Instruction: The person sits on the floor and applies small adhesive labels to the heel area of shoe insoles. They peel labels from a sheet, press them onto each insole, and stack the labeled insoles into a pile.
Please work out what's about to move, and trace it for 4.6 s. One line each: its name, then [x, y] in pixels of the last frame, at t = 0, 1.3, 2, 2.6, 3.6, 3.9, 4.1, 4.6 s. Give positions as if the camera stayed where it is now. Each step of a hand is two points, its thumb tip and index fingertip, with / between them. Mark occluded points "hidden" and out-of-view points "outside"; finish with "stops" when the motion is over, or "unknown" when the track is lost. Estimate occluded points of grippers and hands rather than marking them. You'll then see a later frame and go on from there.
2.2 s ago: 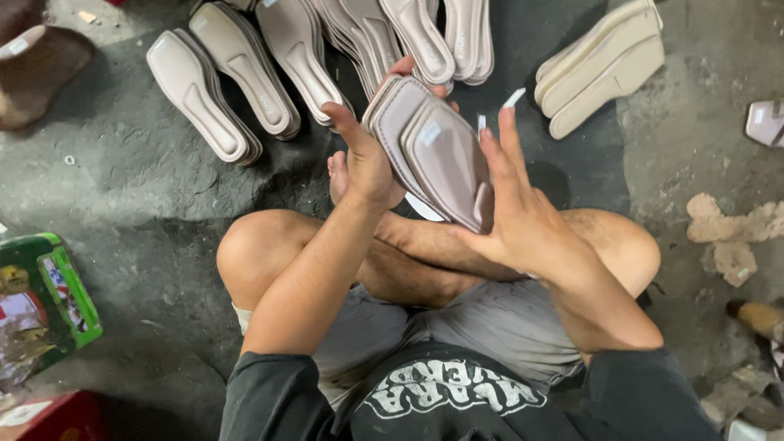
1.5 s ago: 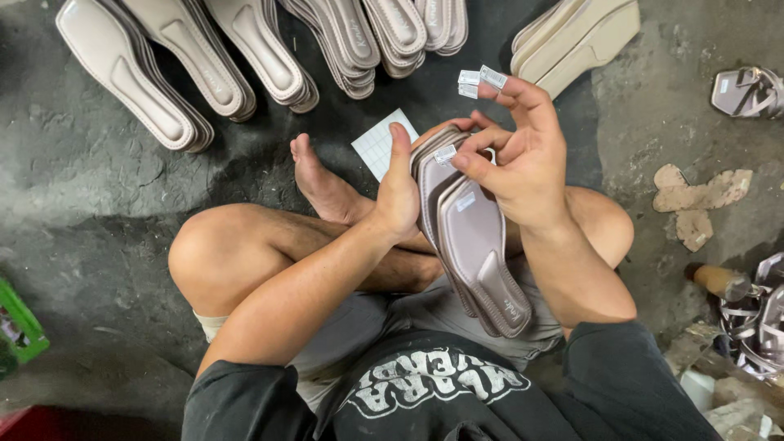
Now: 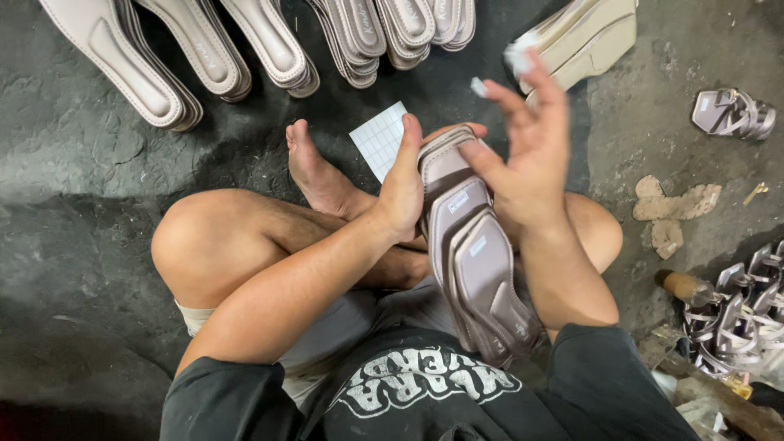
stack of glossy mauve insoles: [475, 249] [470, 247] [487, 271] [464, 171] [495, 27] [502, 39] [505, 23] [542, 13]
long white label sheet: [381, 142] [381, 142] [381, 142] [381, 142] [381, 142] [381, 142] [428, 136] [502, 110]
left hand: [404, 115]/[480, 132] [402, 115]/[467, 131] [444, 172]/[495, 186] [453, 140]/[436, 83] [448, 98]/[411, 40] [471, 208]/[476, 179] [482, 179]/[478, 159] [489, 134]/[490, 101]
right hand: [471, 152]/[530, 78] [448, 149]/[487, 87] [515, 97]/[576, 59] [478, 245]/[540, 118] [486, 81]/[536, 8] [483, 16]/[503, 10] [487, 28]/[503, 27] [521, 141]/[591, 62]

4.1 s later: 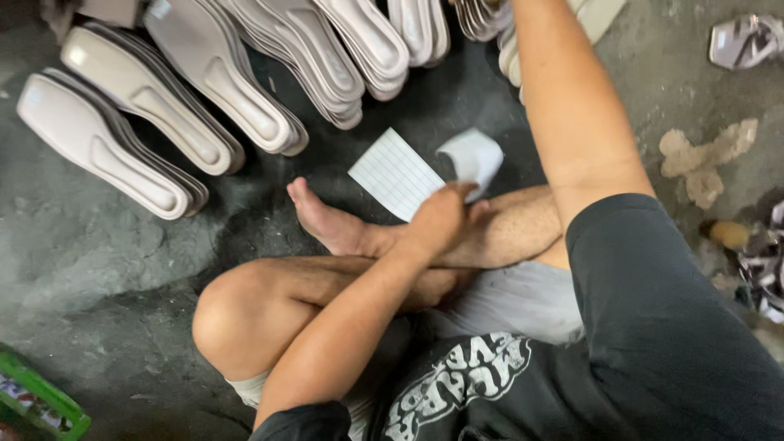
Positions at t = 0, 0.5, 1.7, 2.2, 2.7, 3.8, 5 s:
stack of glossy mauve insoles: [484, 17] [507, 27] stops
stack of beige-backed mauve insoles: [588, 22] [588, 22] [588, 22] [588, 22] [588, 22] [588, 22] [575, 57]
long white label sheet: [419, 175] hidden [718, 300] [584, 204] outside hidden hidden
left hand: [486, 199]/[479, 179] [473, 176]/[466, 144] [462, 174]/[453, 150] [433, 171]/[411, 100] [441, 197]/[429, 169] [453, 240]/[455, 200] [485, 213]/[485, 173]
right hand: [466, 29]/[483, 21] [509, 173]/[560, 90] [493, 155]/[514, 120] [490, 175]/[537, 96] [624, 160]/[637, 144] [579, 341]/[574, 341] [555, 30]/[664, 6]

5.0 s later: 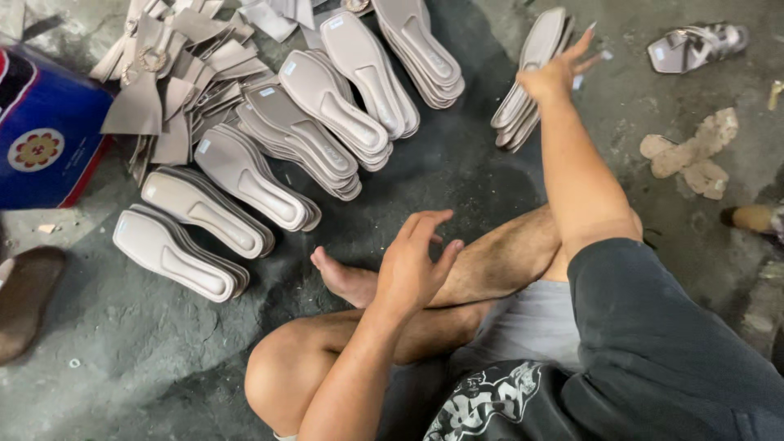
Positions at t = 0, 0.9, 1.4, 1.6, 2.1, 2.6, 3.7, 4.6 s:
stack of beige-backed mauve insoles: [532, 80] [427, 254] [442, 304] [441, 311] [445, 310] [409, 267] [456, 307] [462, 338]
left hand: [459, 246]/[448, 212] [358, 225]/[334, 190] [422, 265]/[396, 221] [426, 270]/[403, 226] [421, 267]/[400, 224] [352, 240]/[371, 210] [440, 283]/[428, 241] [359, 252]/[406, 225]
right hand: [513, 61]/[604, 8] [440, 267]/[426, 155] [422, 237]/[429, 164] [422, 242]/[429, 163] [412, 228]/[427, 140] [398, 275]/[403, 180] [428, 259]/[439, 188] [416, 249]/[432, 191]

